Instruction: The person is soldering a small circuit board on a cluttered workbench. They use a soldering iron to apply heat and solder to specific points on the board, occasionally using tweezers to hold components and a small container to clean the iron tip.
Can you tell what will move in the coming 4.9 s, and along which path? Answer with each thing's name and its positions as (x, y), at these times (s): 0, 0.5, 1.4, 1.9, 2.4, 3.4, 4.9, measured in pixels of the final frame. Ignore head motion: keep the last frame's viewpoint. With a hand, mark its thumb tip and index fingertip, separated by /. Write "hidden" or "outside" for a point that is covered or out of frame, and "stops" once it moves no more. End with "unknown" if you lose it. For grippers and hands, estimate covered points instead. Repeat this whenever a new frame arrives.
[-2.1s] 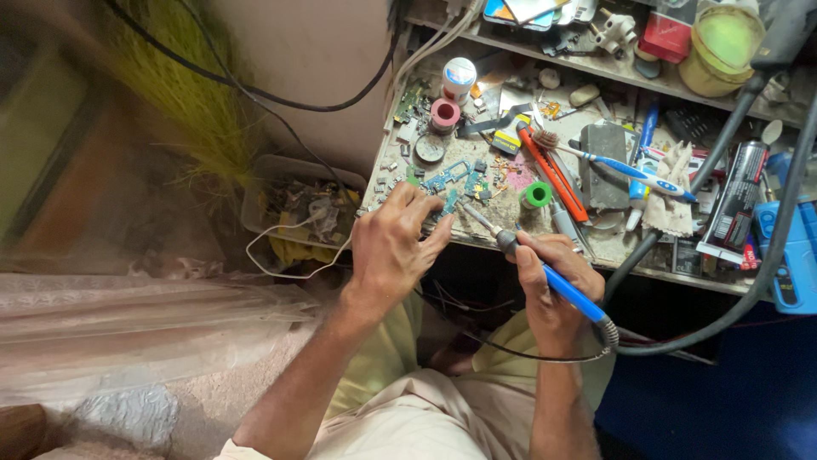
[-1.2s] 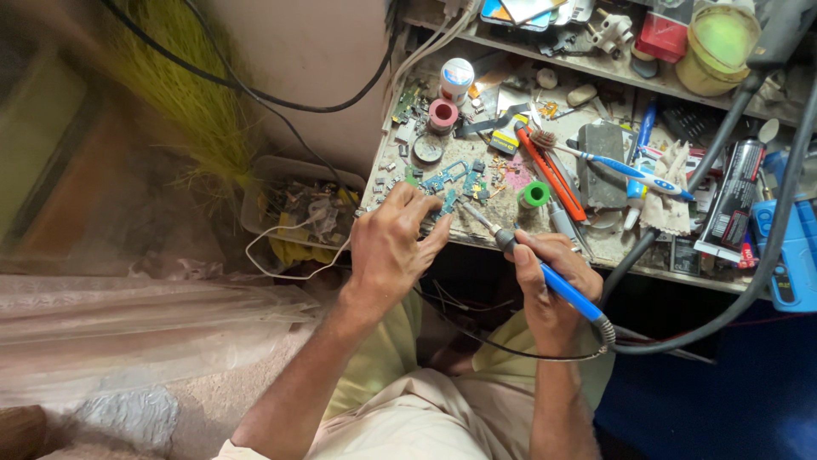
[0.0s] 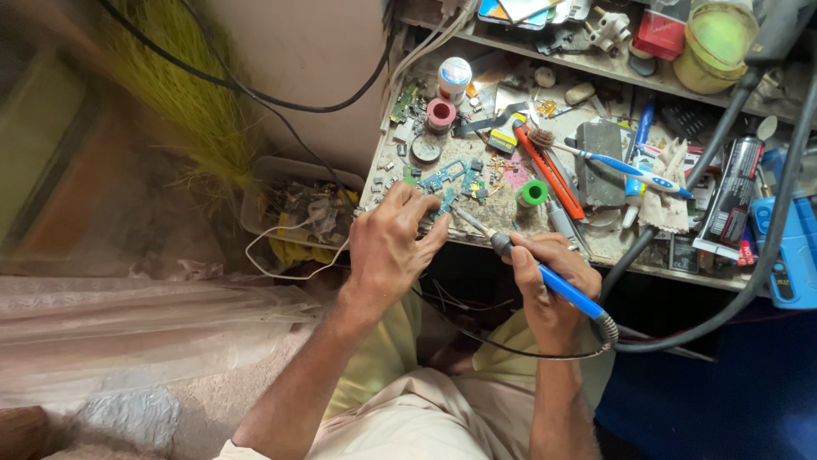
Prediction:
blue soldering iron: (537, 270) (544, 266) (587, 200) (589, 184) (606, 171) (778, 171) outside
orange utility knife: (549, 171) (549, 171) (549, 171) (549, 171) (549, 171) (621, 111) outside
round yellow-green jar lid: (723, 34) (723, 34) (723, 34) (723, 34) (723, 34) (723, 34) (624, 109)
left hand: (447, 215)/(437, 204) (445, 215)/(436, 204) (449, 218)/(441, 203) (447, 221)/(439, 206) (445, 219)/(439, 205) (605, 153)/(612, 135) (590, 124)/(597, 120)
right hand: (517, 248)/(518, 235) (524, 246)/(523, 232) (569, 201)/(581, 178) (601, 189)/(588, 162) (580, 186)/(607, 144) (657, 167)/(771, 123) outside

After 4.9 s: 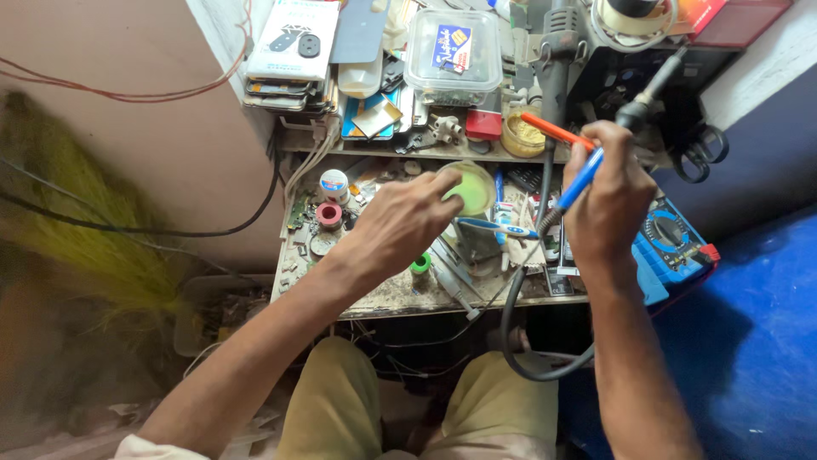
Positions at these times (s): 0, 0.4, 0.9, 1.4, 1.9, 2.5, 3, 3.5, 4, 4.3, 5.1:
blue soldering iron: (599, 155) (581, 139) (587, 137) (589, 132) (651, 141) (776, 316) (579, 369) (463, 394) (455, 387) (452, 389) (463, 387)
orange utility knife: (559, 133) (551, 125) (545, 129) (549, 125) (575, 131) (647, 232) (491, 310) (404, 328) (398, 323) (397, 325) (404, 322)
round yellow-green jar lid: (466, 190) (416, 210) (385, 213) (376, 215) (383, 208) (517, 121) (516, 130) stops
left hand: (440, 208)/(445, 204) (387, 237)/(400, 226) (358, 243)/(373, 227) (349, 244)/(363, 231) (360, 238)/(369, 228) (498, 127)/(484, 138) (409, 156)/(417, 141) (352, 306)/(339, 306) stops
right hand: (578, 141)/(592, 134) (562, 130)/(571, 120) (563, 132)/(578, 125) (564, 128)/(579, 116) (618, 135)/(637, 130) (704, 276)/(764, 287) (532, 343)/(572, 342) (430, 366)/(452, 369) (424, 363)/(442, 363) (423, 365)/(440, 366) (432, 361)/(450, 362)

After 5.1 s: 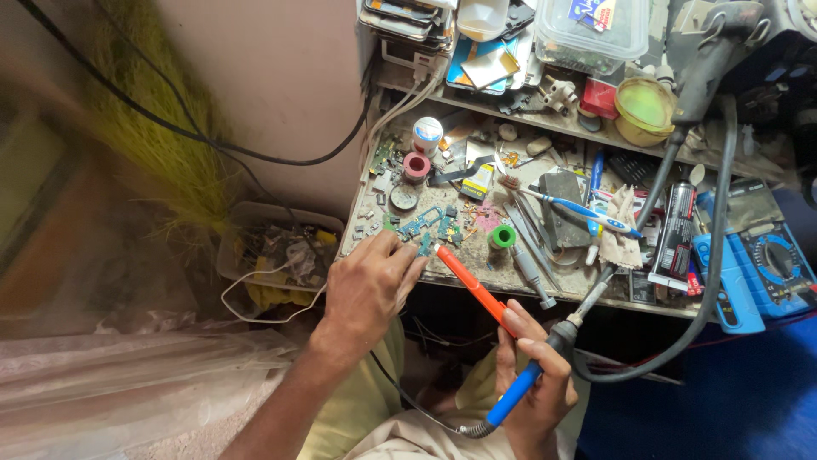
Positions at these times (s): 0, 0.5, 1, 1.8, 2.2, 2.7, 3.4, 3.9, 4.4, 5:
blue soldering iron: (535, 368) (518, 361) (525, 361) (585, 395) (596, 405) (599, 414) (613, 417) (619, 414) (614, 407) (746, 430)
orange utility knife: (476, 289) (466, 286) (469, 291) (512, 319) (523, 330) (523, 330) (530, 334) (540, 331) (540, 328) (667, 315)
left hand: (425, 261)/(410, 258) (423, 259)/(410, 257) (422, 259)/(411, 255) (425, 257)/(415, 252) (425, 257)/(415, 251) (444, 284)/(440, 257) (452, 289)/(454, 287) (421, 281)/(452, 278) (425, 318)/(439, 274) (474, 279)/(488, 255)
right hand: (502, 335)/(527, 340) (488, 330)/(511, 334) (492, 330)/(518, 334) (545, 363)/(577, 366) (555, 374)/(589, 377) (553, 381)/(591, 386) (567, 386)/(608, 391) (577, 379)/(617, 386) (572, 375)/(610, 380) (697, 379)/(746, 403)

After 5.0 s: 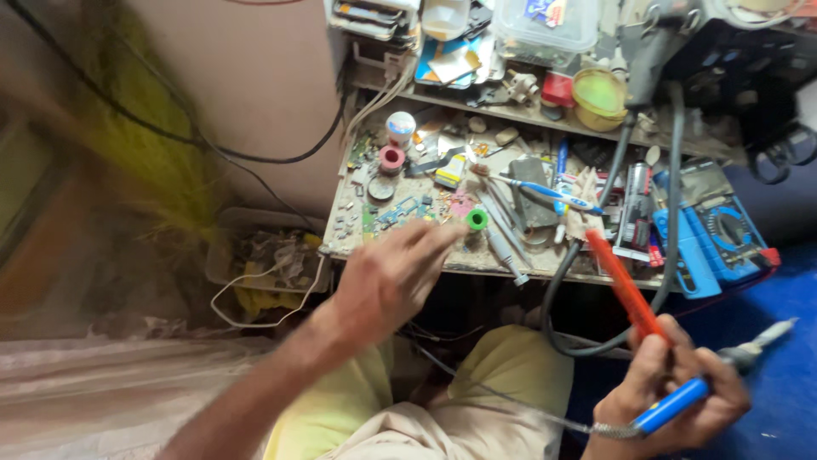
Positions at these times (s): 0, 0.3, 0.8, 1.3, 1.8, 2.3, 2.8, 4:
blue soldering iron: (700, 386) (758, 297) (729, 199) (663, 136) (676, 131) (668, 118) (729, 109) (682, 105)
orange utility knife: (625, 287) (693, 201) (672, 135) (628, 103) (633, 108) (634, 96) (669, 93) (638, 94)
round yellow-green jar lid: (599, 93) (604, 96) (568, 86) (470, 114) (459, 117) (460, 122) (455, 126) (468, 125)
left hand: (444, 258)/(454, 234) (569, 110)/(571, 108) (537, 88)/(524, 96) (433, 145)/(444, 127) (414, 144)/(432, 124) (416, 144)/(434, 125) (409, 147)/(426, 131) (419, 140)/(438, 125)
right hand: (655, 344)/(699, 361) (721, 254)/(762, 268) (696, 165)/(724, 167) (638, 123)/(661, 107) (658, 118)/(673, 104) (664, 108)/(666, 92) (700, 103)/(726, 90) (673, 96)/(685, 81)

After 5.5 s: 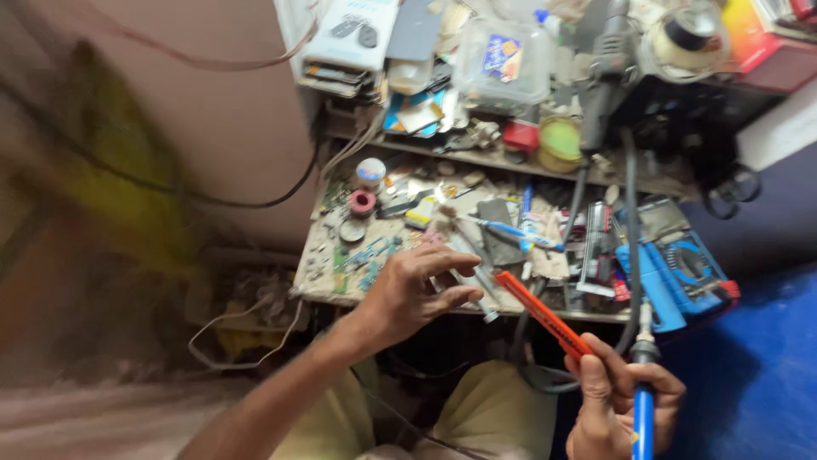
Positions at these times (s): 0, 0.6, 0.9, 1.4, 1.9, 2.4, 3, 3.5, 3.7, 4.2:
blue soldering iron: (643, 391) (583, 413) (584, 415) (602, 411) (598, 403) (569, 391) (559, 388) (530, 434) (525, 432) (516, 432)
orange utility knife: (546, 317) (492, 347) (493, 346) (512, 341) (514, 343) (494, 340) (488, 335) (466, 346) (460, 343) (452, 345)
small teal circuit board: (368, 277) (368, 277) (368, 277) (368, 277) (368, 277) (370, 275) (402, 292) (401, 309) stops
left hand: (479, 297)/(478, 263) (431, 319)/(431, 307) (427, 314)/(428, 309) (418, 352)/(409, 350) (415, 340)/(421, 329) (379, 289)/(368, 286) (400, 300)/(405, 298) (392, 305)/(398, 308) (392, 304)/(396, 308) (392, 306)/(401, 303)
right hand: (591, 360)/(632, 368) (535, 386)/(571, 390) (534, 387)/(570, 393) (555, 382)/(593, 388) (555, 378)/(591, 381) (526, 373)/(564, 363) (516, 368)/(557, 360) (500, 389)/(525, 408) (495, 391)/(516, 406) (489, 388)/(506, 402)

